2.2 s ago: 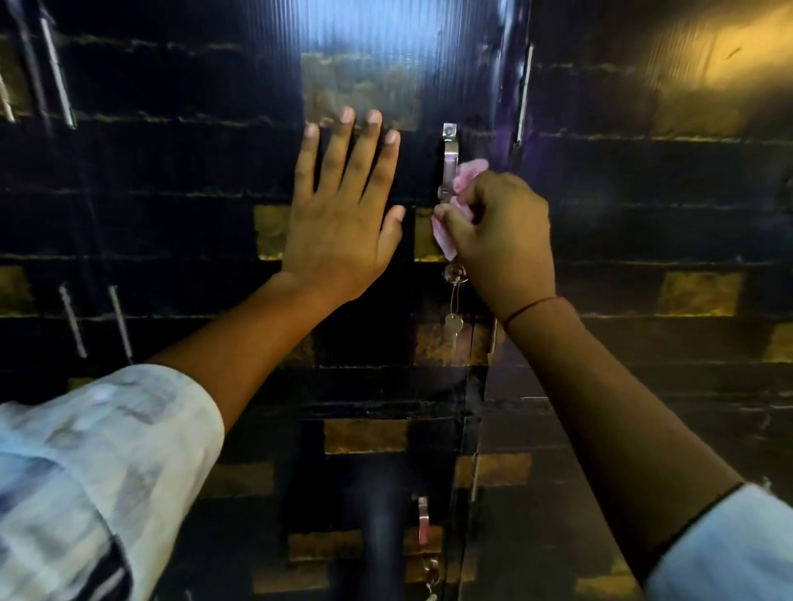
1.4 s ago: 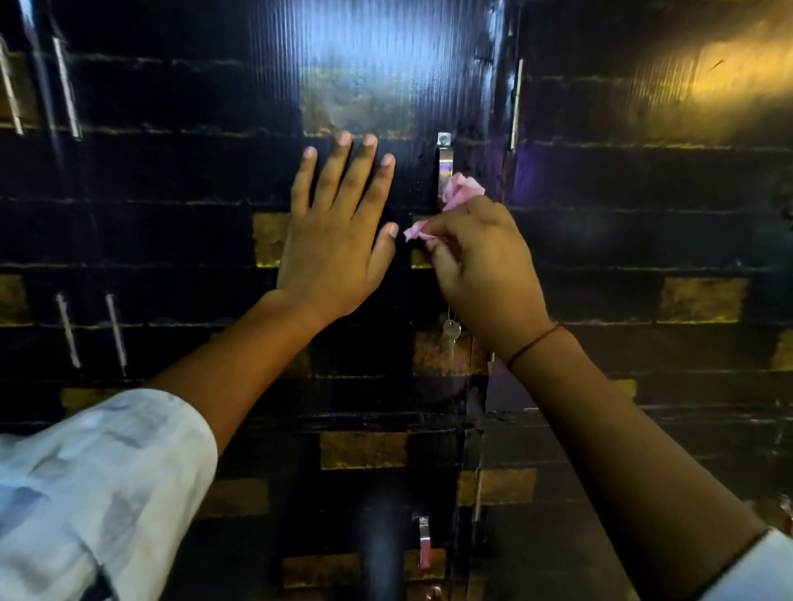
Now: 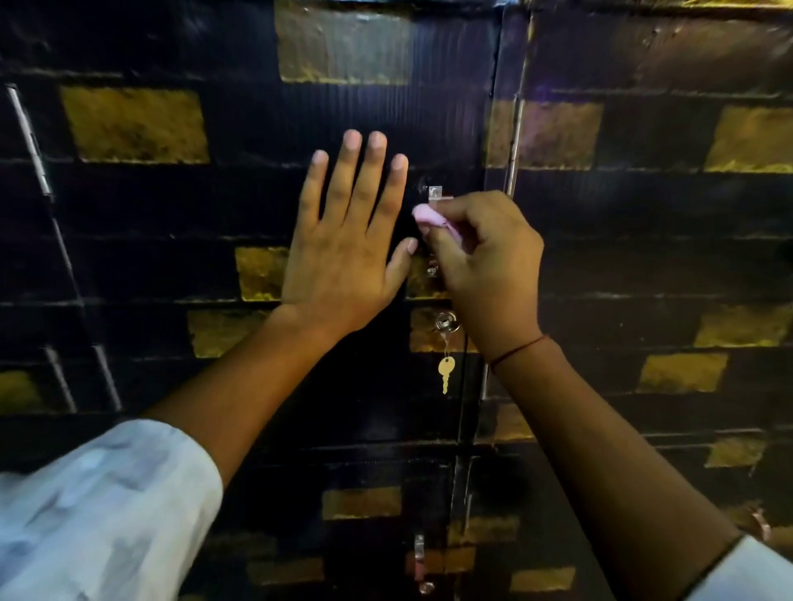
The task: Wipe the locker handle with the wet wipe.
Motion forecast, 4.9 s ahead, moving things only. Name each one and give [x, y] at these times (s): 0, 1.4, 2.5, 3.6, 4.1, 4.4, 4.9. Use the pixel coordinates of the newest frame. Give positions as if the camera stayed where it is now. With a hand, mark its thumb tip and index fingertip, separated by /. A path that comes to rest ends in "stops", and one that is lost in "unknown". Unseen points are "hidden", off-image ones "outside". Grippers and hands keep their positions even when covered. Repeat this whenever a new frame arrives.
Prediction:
pink wet wipe: [435, 221] [456, 264] [402, 226] [402, 516] [418, 570] [420, 557] [416, 574]
left hand: [410, 234]/[389, 153] [373, 228]/[383, 157] [368, 231]/[376, 164] [399, 494]/[397, 500] [409, 559]/[417, 564] [400, 571]/[397, 509] [389, 572]/[396, 510]
right hand: [427, 221]/[430, 219] [465, 267]/[467, 260] [426, 223]/[418, 212] [416, 508]/[411, 492] [424, 578]/[424, 568] [423, 557]/[423, 560] [411, 575]/[421, 583]

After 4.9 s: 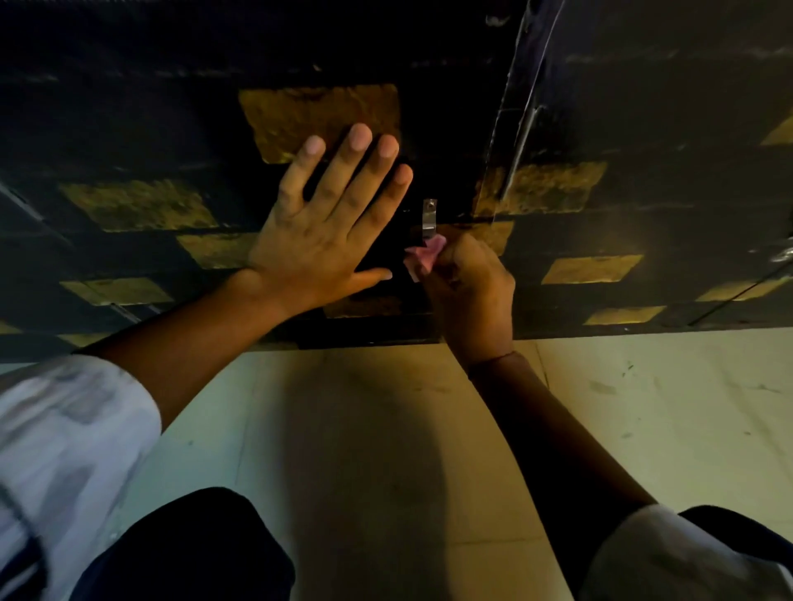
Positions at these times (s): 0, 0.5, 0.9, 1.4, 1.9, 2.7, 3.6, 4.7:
pink wet wipe: [425, 255] [430, 264] [421, 258] [433, 259] [450, 237] [404, 263] [434, 269] hidden
right hand: [418, 256]/[431, 265] [419, 284]/[436, 261] [432, 262]/[435, 257] [430, 265]/[432, 263] [436, 240]/[440, 245] [407, 265]/[407, 255] [430, 272]/[429, 267] unknown

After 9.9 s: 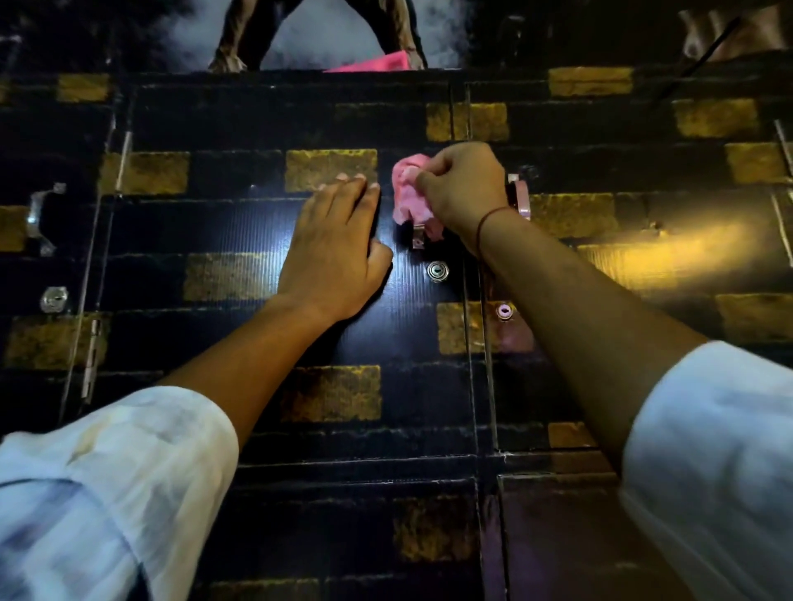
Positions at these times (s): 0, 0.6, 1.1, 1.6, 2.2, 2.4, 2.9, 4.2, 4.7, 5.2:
pink wet wipe: [413, 193] [414, 239] [507, 196] [513, 180] [516, 189] [518, 194] [525, 230] [532, 248] [525, 219] [495, 406]
left hand: [376, 239]/[367, 187] [379, 239]/[368, 184] [410, 215]/[394, 162] [505, 248]/[469, 174] [507, 249]/[468, 175] [505, 250]/[468, 177] [506, 249]/[467, 175] [505, 249]/[466, 179] [495, 260]/[461, 196] [469, 384]/[464, 349]
right hand: [410, 169]/[417, 186] [415, 231]/[418, 209] [522, 168]/[515, 164] [519, 181]/[510, 192] [508, 172]/[508, 181] [511, 192]/[513, 183] [517, 226]/[516, 226] [547, 223]/[542, 239] [546, 202]/[531, 211] [509, 394]/[504, 383]

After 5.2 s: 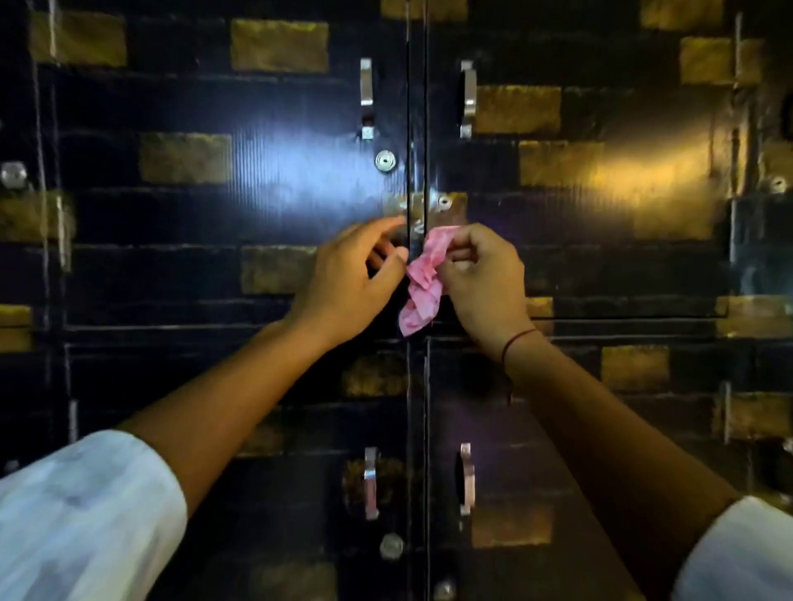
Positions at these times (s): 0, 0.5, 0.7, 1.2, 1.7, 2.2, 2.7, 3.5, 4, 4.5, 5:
pink wet wipe: [425, 279] [395, 433] [385, 507] [345, 483] [358, 504] [373, 521] [354, 508] [355, 526] [370, 511] [363, 494] [368, 502]
left hand: [403, 259]/[403, 232] [387, 447]/[378, 437] [380, 485]/[377, 473] [339, 513]/[322, 422] [341, 508]/[322, 421] [343, 508]/[321, 421] [344, 509]/[320, 420] [339, 538]/[318, 425] [340, 543]/[318, 426] [346, 538]/[319, 425] [348, 538]/[319, 425]
right hand: [439, 270]/[432, 259] [407, 431]/[396, 436] [393, 479]/[392, 474] [358, 472]/[355, 476] [378, 496]/[371, 486] [391, 515]/[390, 518] [374, 506]/[379, 497] [349, 533]/[358, 526] [384, 506]/[385, 501] [368, 489]/[374, 493] [375, 492]/[380, 496]

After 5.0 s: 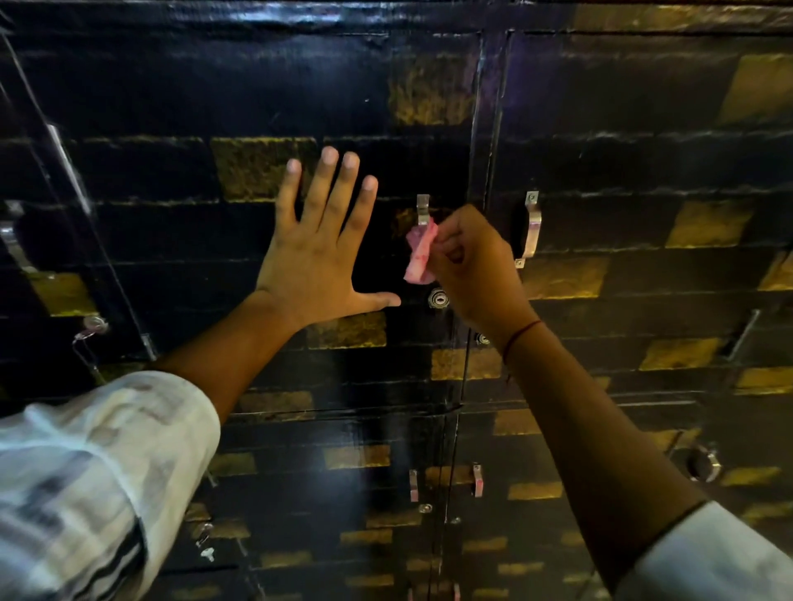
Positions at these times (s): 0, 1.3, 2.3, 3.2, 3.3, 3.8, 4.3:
pink wet wipe: [421, 252] [521, 217] [529, 255] [518, 269] [533, 273] [542, 248] [535, 227]
left hand: [398, 290]/[362, 170] [513, 273]/[507, 153] [496, 276]/[503, 165] [494, 279]/[507, 165] [491, 280]/[506, 165] [489, 282]/[506, 165] [485, 285]/[502, 166]
right hand: [429, 242]/[435, 246] [542, 201]/[550, 217] [532, 251]/[549, 245] [531, 265]/[533, 265] [541, 268]/[544, 268] [545, 259]/[543, 256] [547, 219]/[553, 222]

